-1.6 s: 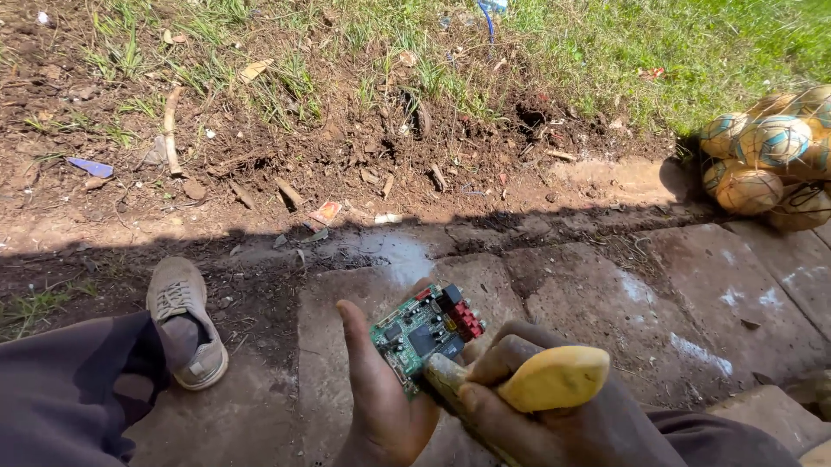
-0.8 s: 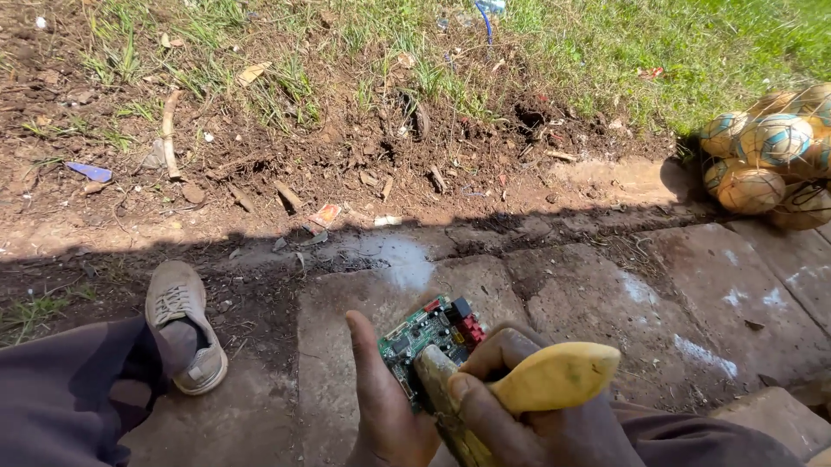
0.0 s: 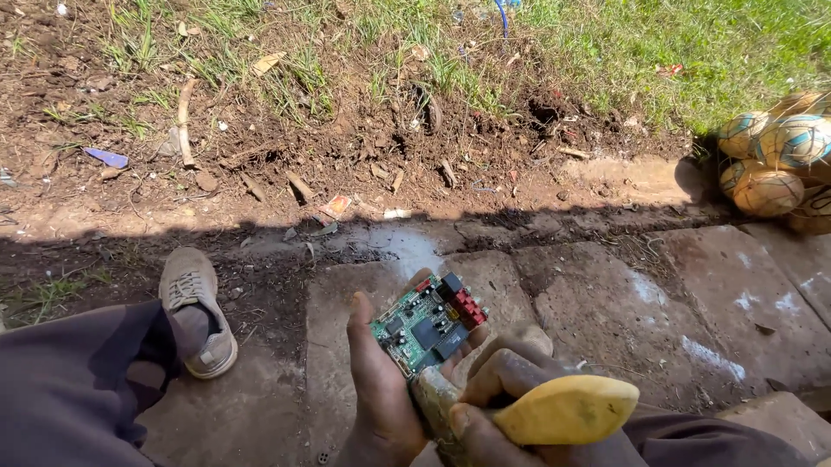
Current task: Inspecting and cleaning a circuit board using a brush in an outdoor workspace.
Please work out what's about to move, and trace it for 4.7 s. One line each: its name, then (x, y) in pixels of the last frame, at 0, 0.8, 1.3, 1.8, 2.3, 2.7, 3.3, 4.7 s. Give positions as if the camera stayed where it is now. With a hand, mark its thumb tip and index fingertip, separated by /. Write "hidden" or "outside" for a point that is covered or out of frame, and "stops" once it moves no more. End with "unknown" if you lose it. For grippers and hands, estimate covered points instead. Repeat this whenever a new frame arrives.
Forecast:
green circuit board: (427, 327) (428, 334) (451, 343) (448, 343) (454, 346) (454, 345) (457, 361) (459, 360)
paintbrush with yellow wooden handle: (509, 418) (583, 394) (669, 316) (589, 358) (538, 365) (540, 361) (541, 351) (548, 344)
left hand: (356, 303)/(432, 275) (357, 302)/(441, 272) (368, 306)/(463, 283) (377, 303)/(463, 278) (393, 302)/(469, 283) (392, 305)/(472, 289) (403, 305)/(485, 301) (403, 302)/(487, 304)
right hand: (466, 403)/(481, 413) (537, 363)/(541, 368) (667, 291)/(664, 293) (551, 347)/(553, 342) (493, 358)/(503, 357) (501, 353)/(511, 356) (510, 355)/(514, 334) (508, 348)/(514, 344)

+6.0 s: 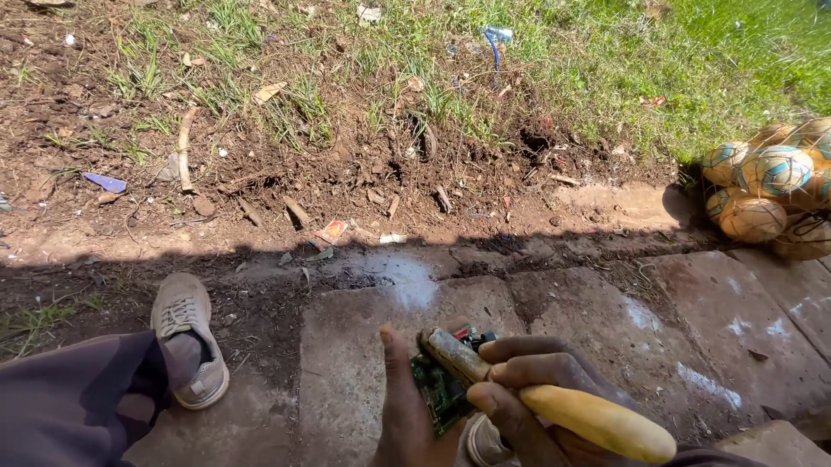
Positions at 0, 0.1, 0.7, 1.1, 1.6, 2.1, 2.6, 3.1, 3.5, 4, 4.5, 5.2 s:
green circuit board: (445, 381) (449, 384) (448, 375) (443, 374) (451, 377) (466, 379) (470, 389) (467, 388) (462, 385) (428, 360) (418, 356) (425, 360)
paintbrush with yellow wooden handle: (526, 397) (511, 409) (512, 401) (515, 385) (612, 355) (641, 347) (602, 330) (625, 313) (622, 306) (577, 347) (575, 365) (556, 361)
left hand: (382, 333)/(464, 323) (384, 331)/(465, 335) (373, 327)/(465, 313) (382, 332)/(461, 313) (382, 328)/(478, 317) (394, 328)/(487, 323) (405, 336)/(495, 336) (397, 334)/(489, 339) (391, 328)/(486, 335) (350, 322)/(441, 312) (342, 322)/(431, 307) (350, 322)/(435, 305)
right hand: (481, 393)/(494, 382) (469, 405)/(478, 398) (475, 395)/(477, 393) (473, 379)/(483, 373) (591, 322)/(585, 326) (616, 319)/(609, 321) (585, 335)/(591, 314) (595, 310)/(603, 299) (598, 298)/(595, 294) (552, 343)/(550, 340) (546, 360)/(548, 365) (533, 357)/(537, 353)

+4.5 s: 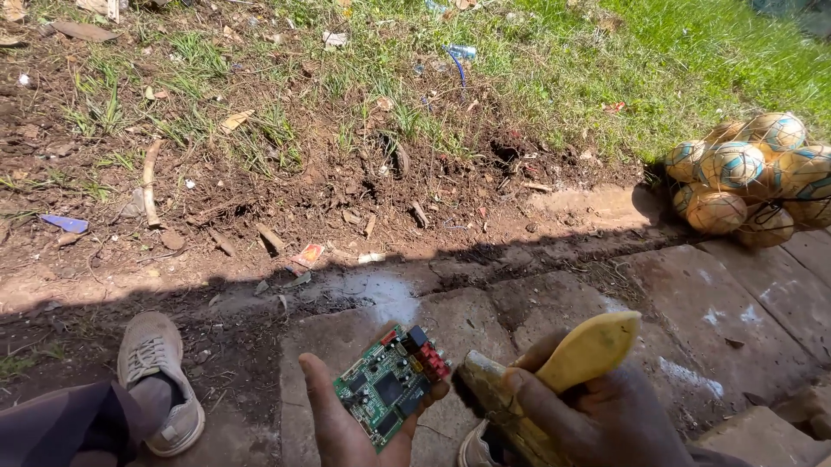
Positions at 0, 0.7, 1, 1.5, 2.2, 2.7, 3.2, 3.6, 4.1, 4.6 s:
paintbrush with yellow wooden handle: (543, 379) (523, 377) (507, 398) (518, 383) (515, 389) (541, 373) (579, 378) (582, 382) (559, 401) (555, 395)
right hand: (515, 377)/(517, 381) (501, 375)/(504, 370) (480, 391)/(487, 385) (489, 380)/(495, 384) (491, 383)/(501, 390) (508, 368)/(509, 366) (549, 361)/(551, 363) (548, 368)/(552, 369) (529, 392)/(530, 387) (521, 386)/(515, 386)

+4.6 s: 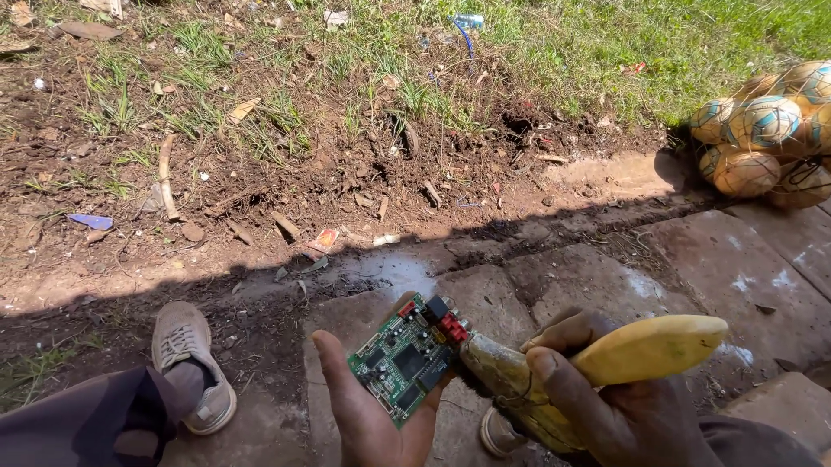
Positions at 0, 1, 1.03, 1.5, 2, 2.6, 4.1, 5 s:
paintbrush with yellow wooden handle: (574, 368) (514, 422) (514, 422) (499, 419) (514, 418) (507, 420) (507, 423) (612, 352)
left hand: (316, 338)/(413, 299) (301, 349)/(390, 299) (300, 348)/(389, 298) (302, 348)/(392, 302) (343, 338)/(394, 300) (356, 343)/(409, 301) (353, 340)/(411, 303) (351, 343)/(416, 304)
right hand: (539, 360)/(533, 360) (466, 417)/(465, 411) (470, 413)/(469, 404) (453, 432)/(451, 423) (477, 433)/(471, 425) (470, 419)/(476, 422) (462, 423)/(465, 417) (585, 320)/(569, 341)

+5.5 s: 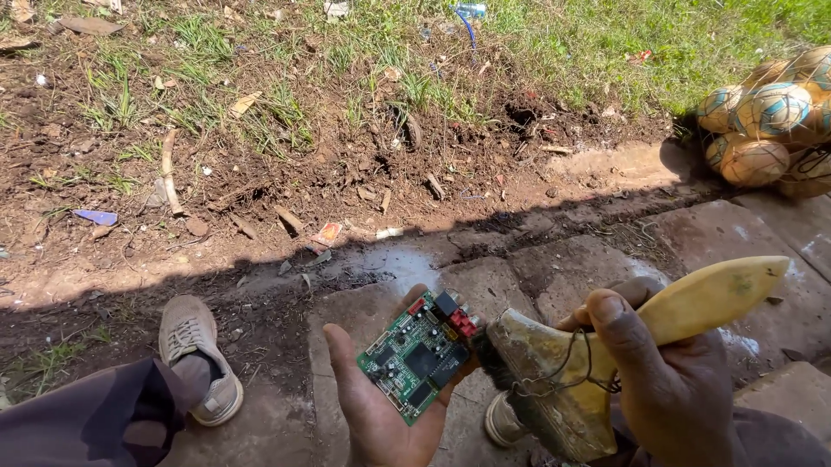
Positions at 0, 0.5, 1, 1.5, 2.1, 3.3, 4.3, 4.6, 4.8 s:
green circuit board: (415, 358) (421, 354) (428, 356) (429, 357) (431, 358) (430, 360) (447, 339) (473, 340) (477, 344)
paintbrush with yellow wooden handle: (627, 335) (559, 374) (496, 387) (482, 382) (482, 380) (485, 368) (559, 341) (580, 328) (578, 323)
left hand: (327, 333)/(424, 290) (329, 328)/(425, 293) (338, 340)/(434, 289) (339, 338)/(434, 291) (341, 337)/(435, 293) (345, 338)/(435, 297) (370, 311)/(435, 297) (409, 325)/(438, 310) (455, 334)/(461, 321)
right hand: (604, 301)/(588, 315) (514, 384)/(495, 371) (446, 387)/(447, 366) (440, 385)/(438, 360) (441, 386)/(440, 353) (441, 386)/(442, 353) (498, 317)/(505, 333) (519, 304)/(518, 316) (513, 302)/(517, 308)

